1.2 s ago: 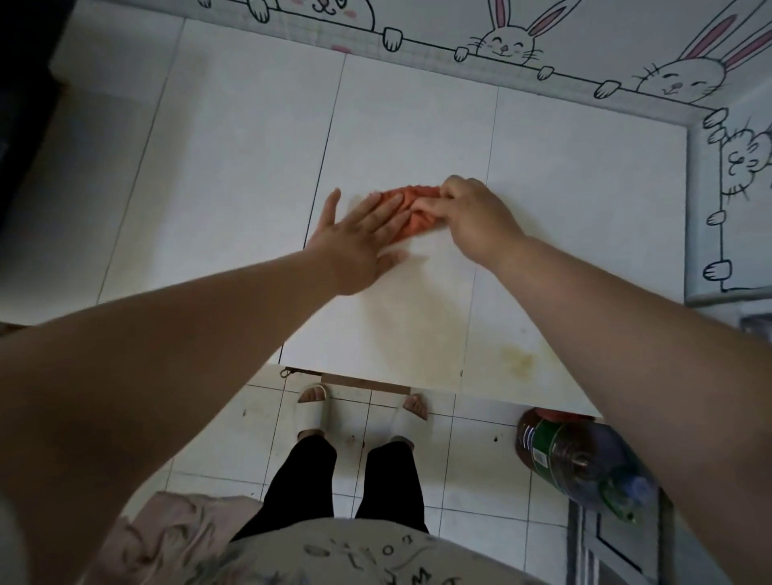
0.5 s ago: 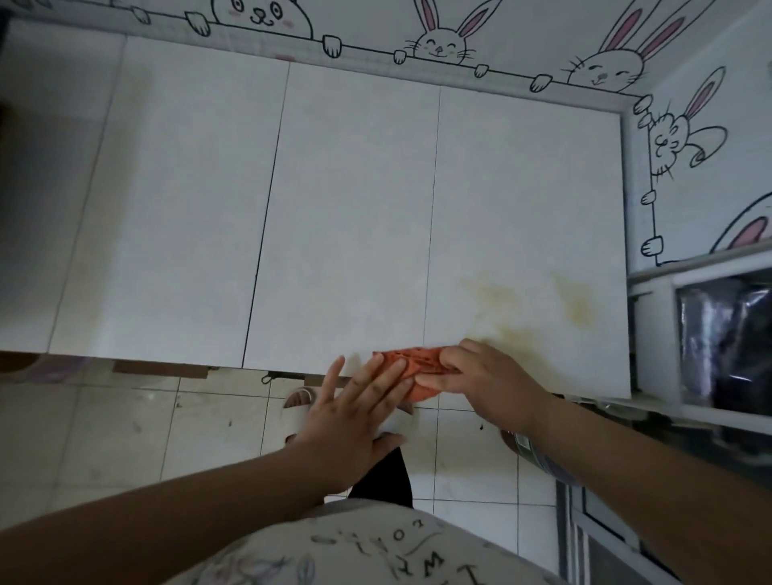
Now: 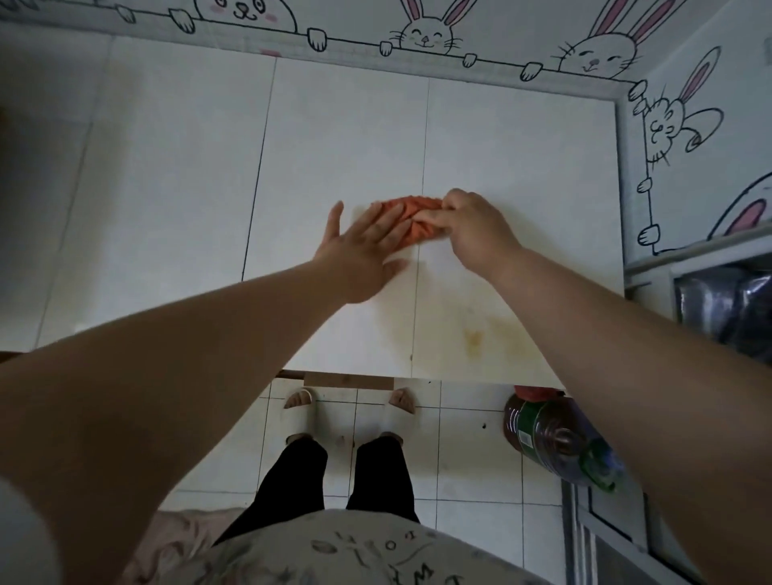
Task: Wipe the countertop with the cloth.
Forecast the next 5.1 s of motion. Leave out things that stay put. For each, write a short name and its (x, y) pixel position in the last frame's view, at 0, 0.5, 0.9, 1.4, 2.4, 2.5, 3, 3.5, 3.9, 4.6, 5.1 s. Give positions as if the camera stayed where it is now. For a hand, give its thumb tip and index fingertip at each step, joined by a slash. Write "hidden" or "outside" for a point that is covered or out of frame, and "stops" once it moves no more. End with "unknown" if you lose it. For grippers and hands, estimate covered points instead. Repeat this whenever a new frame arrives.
orange cloth: (411, 220) (453, 366) (468, 272) (495, 325) (529, 229) (533, 261) (567, 376) (581, 240) (594, 339) (589, 357) (584, 297)
left hand: (405, 258)/(408, 214) (433, 430)/(435, 373) (456, 319)/(462, 270) (488, 381)/(497, 325) (524, 271)/(526, 225) (530, 306)/(533, 256) (554, 431)/(569, 374) (574, 280)/(580, 236) (585, 390)/(606, 341) (573, 342)/(572, 299) (571, 300)/(580, 289)
right hand: (420, 222)/(434, 229) (493, 381)/(458, 374) (467, 279)/(484, 283) (521, 348)/(497, 327) (558, 245)/(528, 226) (561, 286)/(534, 264) (595, 389)/(558, 367) (610, 254)/(589, 238) (593, 386)/(595, 348) (656, 355)/(656, 343) (588, 309)/(586, 304)

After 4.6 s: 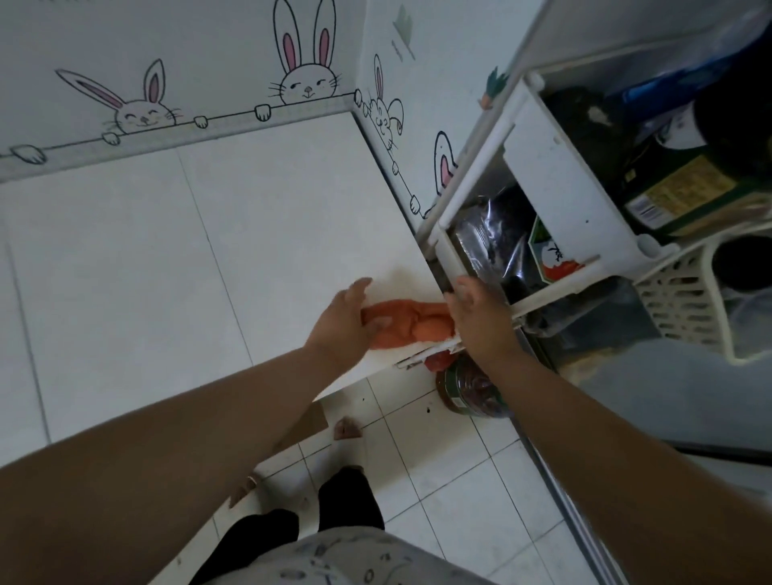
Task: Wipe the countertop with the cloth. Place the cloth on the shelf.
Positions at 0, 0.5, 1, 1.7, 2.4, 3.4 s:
orange cloth: (408, 323) (387, 276) (387, 277) (309, 393) (329, 290) (577, 238)
left hand: (386, 318)/(375, 283) (377, 284)/(385, 271) (379, 286)/(388, 274) (285, 376)/(313, 379) (301, 265)/(305, 246) (553, 234)/(539, 232)
right hand: (449, 297)/(449, 287) (392, 285)/(392, 281) (417, 296)/(399, 276) (322, 420)/(311, 401) (338, 287)/(348, 256) (594, 192)/(632, 200)

